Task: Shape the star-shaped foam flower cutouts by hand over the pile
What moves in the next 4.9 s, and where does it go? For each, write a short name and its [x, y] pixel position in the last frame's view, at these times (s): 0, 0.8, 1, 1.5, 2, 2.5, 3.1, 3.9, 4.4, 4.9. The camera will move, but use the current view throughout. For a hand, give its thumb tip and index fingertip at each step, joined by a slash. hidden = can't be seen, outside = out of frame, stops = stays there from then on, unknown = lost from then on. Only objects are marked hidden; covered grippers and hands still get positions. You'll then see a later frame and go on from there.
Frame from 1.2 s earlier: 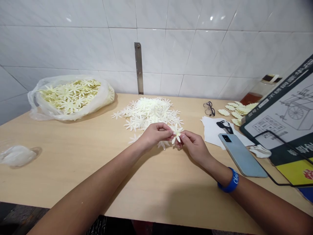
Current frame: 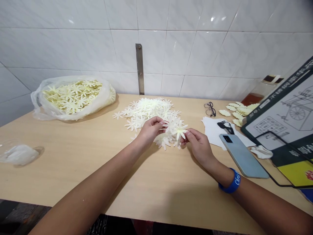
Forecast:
stack of pale yellow foam flower cutouts: [180, 131] [186, 123] [178, 127] [183, 124] [183, 123] [181, 124] [177, 128] [182, 126] [179, 132] [177, 131]
single white foam flower cutout: [170, 130] [174, 133] [175, 135] [175, 136] [170, 134] hidden hidden hidden hidden hidden
left hand: [167, 122]/[162, 124] [172, 130]/[167, 130] [173, 131]/[168, 130] [178, 134]/[171, 135] [170, 127]/[167, 132] [168, 128]/[167, 122] [171, 128]/[172, 130] [162, 121]/[159, 119] [176, 134]/[179, 131] [170, 128]/[173, 129]
right hand: [186, 131]/[183, 141] [191, 128]/[184, 130] [184, 130]/[179, 135] [187, 128]/[182, 132] [188, 128]/[182, 132] [186, 129]/[180, 134] [182, 133]/[178, 141] [187, 129]/[183, 136] [181, 133]/[178, 141] [180, 134]/[178, 143]

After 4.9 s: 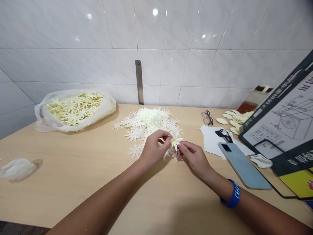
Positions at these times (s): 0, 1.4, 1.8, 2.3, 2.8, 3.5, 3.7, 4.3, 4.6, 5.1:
left hand: [169, 138]/[172, 140] [174, 142]/[177, 143] [170, 139]/[172, 141] [176, 142]/[172, 144] [179, 149]/[174, 150] [158, 127]/[156, 133] [159, 133]/[158, 132] [162, 136]/[166, 137] [168, 136]/[170, 136] [165, 133]/[165, 135]

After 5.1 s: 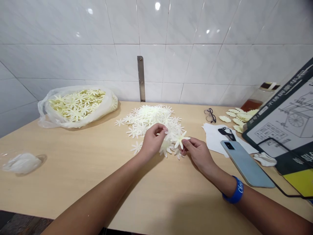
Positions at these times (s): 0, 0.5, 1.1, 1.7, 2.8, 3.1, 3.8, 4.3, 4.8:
stack of pale yellow foam flower cutouts: [180, 140] [179, 136] [180, 140] [178, 140] [177, 138] [177, 138] [175, 140] [182, 134] [186, 136]
left hand: [167, 131]/[167, 132] [163, 133]/[162, 130] [176, 142]/[179, 142] [175, 138]/[174, 142] [162, 131]/[164, 134] [171, 136]/[174, 136] [171, 132]/[170, 136] [167, 129]/[163, 134] [182, 145]/[175, 144]
right hand: [182, 139]/[183, 150] [181, 139]/[180, 146] [179, 142]/[178, 149] [179, 143]/[178, 150] [179, 140]/[178, 149] [180, 141]/[178, 149] [179, 143]/[178, 150] [185, 137]/[182, 143] [188, 141]/[182, 143]

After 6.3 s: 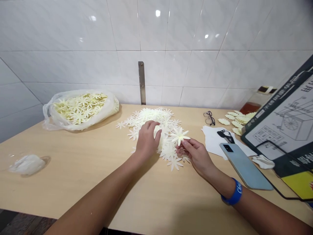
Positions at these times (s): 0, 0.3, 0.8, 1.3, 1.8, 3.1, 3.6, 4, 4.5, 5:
stack of pale yellow foam flower cutouts: [179, 136] [181, 140] [179, 142] [179, 141] [176, 139] stops
left hand: [160, 131]/[161, 126] [177, 143]/[181, 142] [177, 144]/[180, 147] [178, 145]/[181, 146] [165, 132]/[165, 135] [171, 138]/[171, 137] [172, 138]/[174, 141] [157, 133]/[155, 131] [168, 134]/[170, 135] [172, 139]/[175, 141]
right hand: [183, 141]/[179, 145] [179, 143]/[178, 149] [179, 144]/[178, 151] [180, 145]/[177, 151] [180, 144]/[177, 148] [178, 143]/[178, 151] [178, 144]/[177, 152] [180, 143]/[178, 149] [179, 143]/[179, 151] [179, 144]/[179, 152]

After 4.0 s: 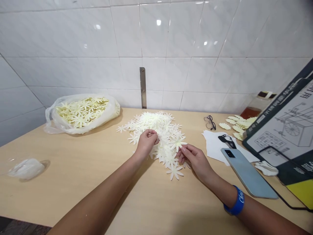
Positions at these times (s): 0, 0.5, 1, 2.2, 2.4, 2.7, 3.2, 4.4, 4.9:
left hand: [157, 137]/[155, 135] [169, 138]/[171, 139] [173, 143]/[176, 145] [167, 136]/[169, 139] [160, 131]/[160, 133] [156, 133]/[156, 132] [180, 150]/[181, 149] [174, 149]/[174, 154] [179, 151]/[172, 152]

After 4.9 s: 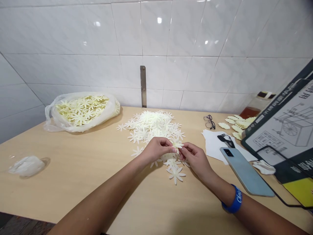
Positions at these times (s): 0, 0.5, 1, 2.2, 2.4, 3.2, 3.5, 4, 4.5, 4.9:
stack of pale yellow foam flower cutouts: [177, 146] [183, 142] [183, 140] [184, 139] [182, 141] [178, 143] [179, 146] [177, 148] [178, 143] [181, 141]
left hand: [179, 150]/[172, 151] [172, 139]/[166, 143] [168, 137]/[165, 141] [159, 128]/[158, 132] [163, 132]/[160, 133] [165, 138]/[167, 134] [177, 147]/[179, 146] [175, 147]/[177, 148] [165, 133]/[162, 137] [166, 134]/[164, 140]
right hand: [179, 147]/[180, 152] [184, 143]/[184, 148] [185, 143]/[185, 148] [187, 141]/[186, 146] [185, 142]/[183, 146] [182, 144]/[183, 151] [180, 147]/[181, 152] [179, 147]/[179, 152] [182, 144]/[182, 150] [185, 143]/[184, 149]

